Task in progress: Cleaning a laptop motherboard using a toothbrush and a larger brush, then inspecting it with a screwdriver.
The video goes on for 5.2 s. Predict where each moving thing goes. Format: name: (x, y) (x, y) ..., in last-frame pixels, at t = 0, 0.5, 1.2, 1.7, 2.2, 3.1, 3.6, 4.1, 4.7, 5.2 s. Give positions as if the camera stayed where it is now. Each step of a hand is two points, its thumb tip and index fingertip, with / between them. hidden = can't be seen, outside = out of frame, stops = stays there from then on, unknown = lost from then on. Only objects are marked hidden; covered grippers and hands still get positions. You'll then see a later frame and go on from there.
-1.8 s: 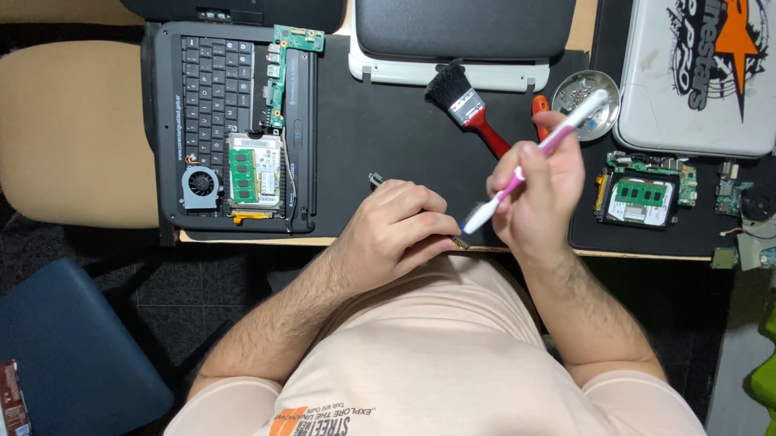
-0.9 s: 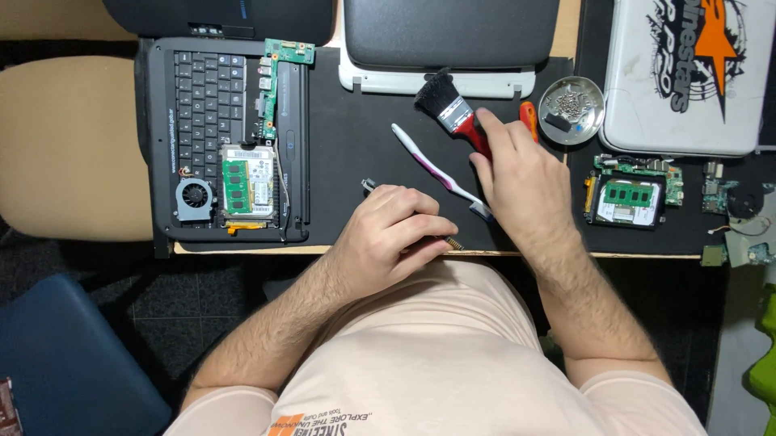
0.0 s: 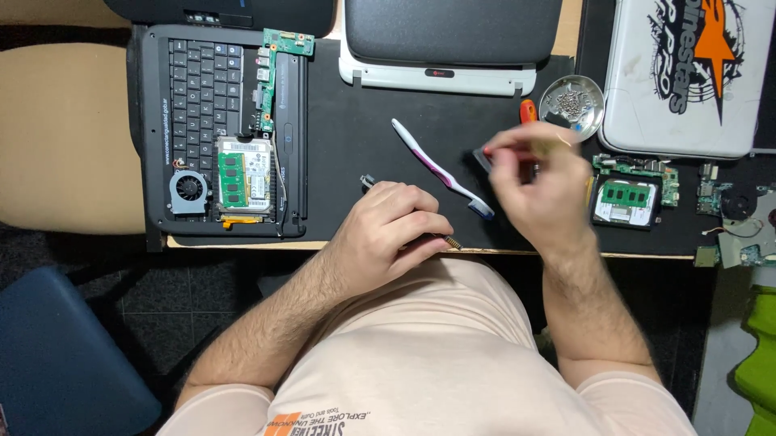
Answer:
red-handled paintbrush: (515, 153) (571, 218) (541, 198) (591, 201) (566, 189) (585, 274) (543, 266) (543, 261) (536, 258) (490, 139)
green laptop motherboard: (415, 213) (411, 213) (411, 214) (413, 214) (412, 214) (418, 192) (422, 187) (423, 185) (424, 183) (443, 177)
left hand: (449, 238)/(446, 230) (445, 234)/(442, 226) (446, 239)/(445, 231) (452, 242)/(449, 231) (448, 240)/(446, 231) (457, 199)/(453, 195) (461, 188)/(458, 186) (459, 186)/(457, 186) (461, 185)/(459, 183) (459, 176)/(457, 171)
right hand: (506, 149)/(499, 144) (533, 243)/(536, 218) (499, 199)/(515, 198) (560, 209)/(553, 198) (518, 186)/(529, 178) (562, 278)/(554, 250) (509, 259)/(509, 260) (516, 263)/(515, 246) (503, 262)/(500, 249) (484, 149)/(500, 133)

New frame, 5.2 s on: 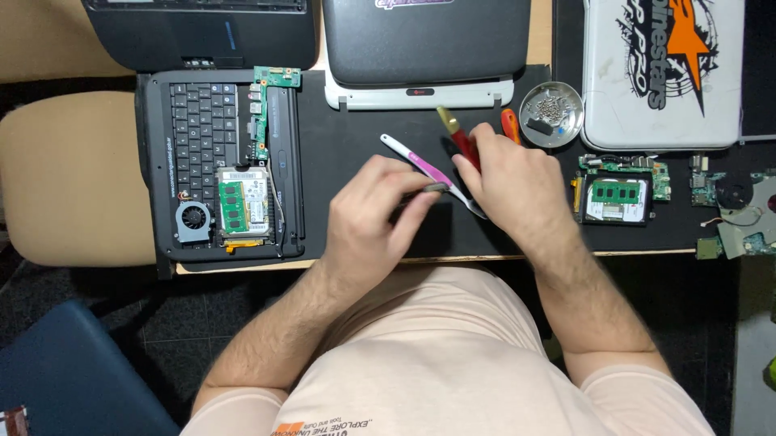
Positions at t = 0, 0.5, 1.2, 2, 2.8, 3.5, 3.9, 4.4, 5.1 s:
red-handled paintbrush: (468, 150) (462, 167) stops
green laptop motherboard: (421, 190) (409, 214) (407, 232) (403, 244) (373, 245) (357, 205) (369, 206) (390, 191) (400, 196)
left hand: (435, 188)/(433, 184) (358, 171)/(367, 173) (373, 214)/(370, 201) (365, 227)/(358, 207) (319, 244)/(331, 231) (331, 220)/(333, 184) (337, 208)/(343, 171) (406, 218)/(373, 149) (396, 245)/(380, 172)
right hand: (466, 160)/(481, 144) (452, 233)/(450, 185) (439, 241)/(441, 219) (443, 235)/(440, 220) (432, 223)/(413, 208) (388, 252)/(378, 239) (450, 187)/(439, 179) (484, 178)/(476, 179) (534, 172)/(540, 167)

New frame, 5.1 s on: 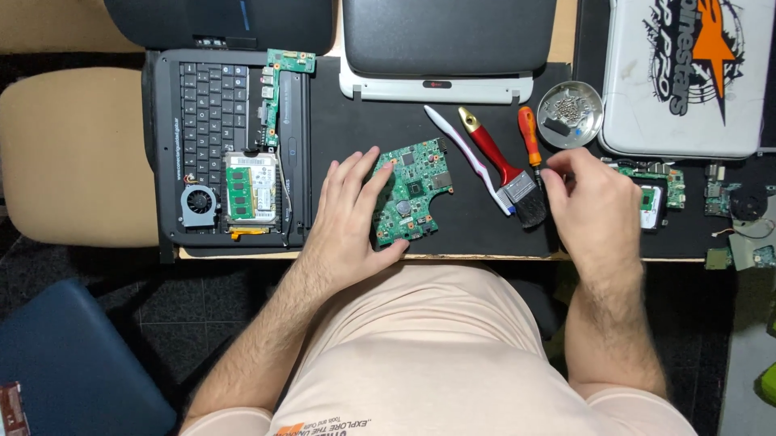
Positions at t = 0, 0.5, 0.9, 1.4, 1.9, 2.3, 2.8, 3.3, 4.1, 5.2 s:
orange-handled screwdriver: (532, 148) (531, 158) (450, 202) (436, 212) (431, 241) (435, 240) (430, 254) (440, 229) (437, 241) (445, 230)
left hand: (403, 241)/(391, 166) (404, 225)/(394, 206) (401, 220)/(399, 204) (400, 219)/(400, 203) (400, 219)/(400, 203) (400, 219)/(400, 204) (400, 219)/(400, 204) (400, 220)/(400, 204) (400, 219)/(400, 204) (399, 205)/(398, 202)
right hand: (547, 173)/(553, 168) (544, 178)/(542, 133) (432, 216)/(437, 202) (417, 219)/(427, 206) (413, 235)/(409, 239) (414, 235)/(412, 233) (415, 249)/(415, 249) (424, 231)/(435, 225) (421, 234)/(422, 236) (423, 227)/(435, 224)

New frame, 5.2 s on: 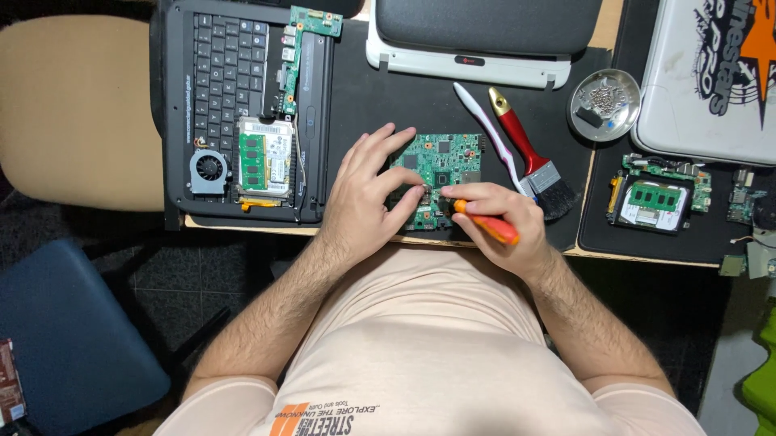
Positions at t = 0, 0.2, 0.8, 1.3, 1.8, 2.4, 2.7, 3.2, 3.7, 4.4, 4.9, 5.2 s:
red-handled paintbrush: (529, 153) (529, 153) (521, 144) (542, 180) (486, 194) (481, 197) (475, 193) (480, 194) (487, 200) (499, 181) (471, 160) (468, 156)
orange-handled screwdriver: (473, 217) (554, 167) (553, 127) stops
silver coin cell battery: (423, 188) (415, 177) (365, 138) stops
left hand: (421, 187)/(419, 184) (410, 178)/(410, 177) (359, 141)/(361, 142) (429, 232)/(409, 151) (429, 231)/(407, 137) (428, 231)/(407, 139) (427, 231)/(408, 139) (428, 231)/(409, 139) (428, 230)/(410, 138) (418, 234)/(399, 133) (405, 237)/(395, 131) (406, 238)/(395, 130)
right hand: (446, 212)/(461, 210) (528, 162)/(567, 121) (522, 158)/(527, 143) (529, 186)/(541, 164) (468, 195)/(469, 185) (464, 198)/(472, 195) (453, 194)/(461, 191) (462, 191)/(470, 187) (470, 196)/(480, 195) (494, 185)/(503, 163) (462, 166)/(484, 159) (454, 160)/(478, 153)

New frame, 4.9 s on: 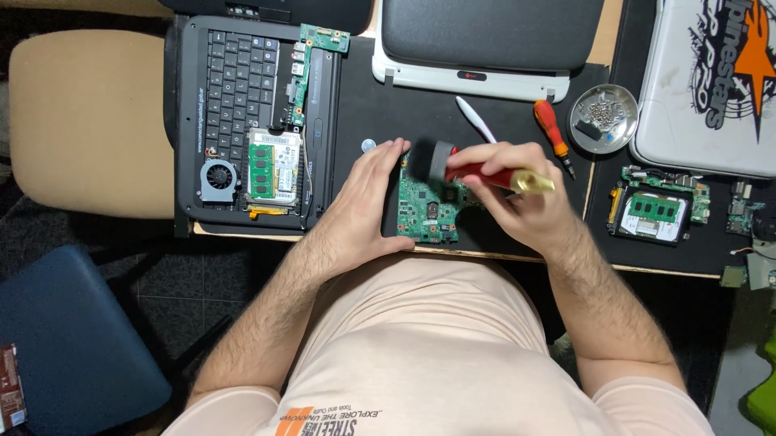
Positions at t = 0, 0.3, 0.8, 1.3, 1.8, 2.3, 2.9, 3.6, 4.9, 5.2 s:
red-handled paintbrush: (475, 170) (473, 165) (464, 176) (460, 208) (477, 162) (474, 174) (475, 172) (492, 155) (490, 183) (510, 166)
right hand: (466, 175)/(488, 169) (458, 169)/(482, 163) (446, 176)/(465, 166) (441, 208)/(456, 192) (463, 159)/(488, 154) (457, 172)/(477, 166) (462, 168)/(480, 158) (473, 156)/(494, 153) (480, 182)/(501, 171) (502, 163)/(526, 152)

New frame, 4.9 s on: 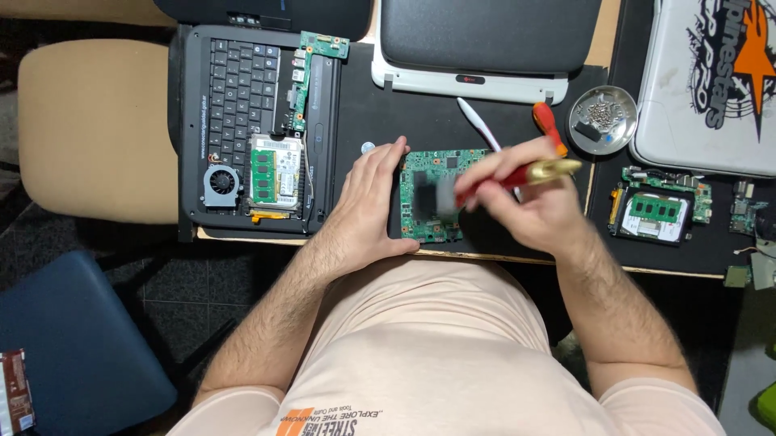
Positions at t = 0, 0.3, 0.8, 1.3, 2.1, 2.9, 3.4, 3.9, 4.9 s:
red-handled paintbrush: (487, 185) (508, 168) (496, 190) (523, 178) (532, 209) (562, 187) (543, 180) (521, 208) (566, 206)
green laptop motherboard: (445, 196) (445, 196) (445, 196) (471, 169) (470, 171) (471, 171) (471, 171) (471, 171) (463, 185)
left hand: (413, 246)/(403, 141) (415, 247)/(404, 142) (426, 246)/(414, 146) (446, 255)/(416, 146) (468, 236)/(444, 145) (471, 234)/(445, 144) (472, 233)/(445, 142) (471, 233)/(446, 143) (464, 245)/(440, 149)
right hand: (477, 184)/(498, 173) (499, 165)/(523, 154) (487, 183)/(508, 170) (519, 173)/(542, 158) (514, 202)/(537, 203) (546, 176)/(563, 184) (528, 172)/(548, 174) (496, 201)/(522, 204) (558, 209)/(575, 197)

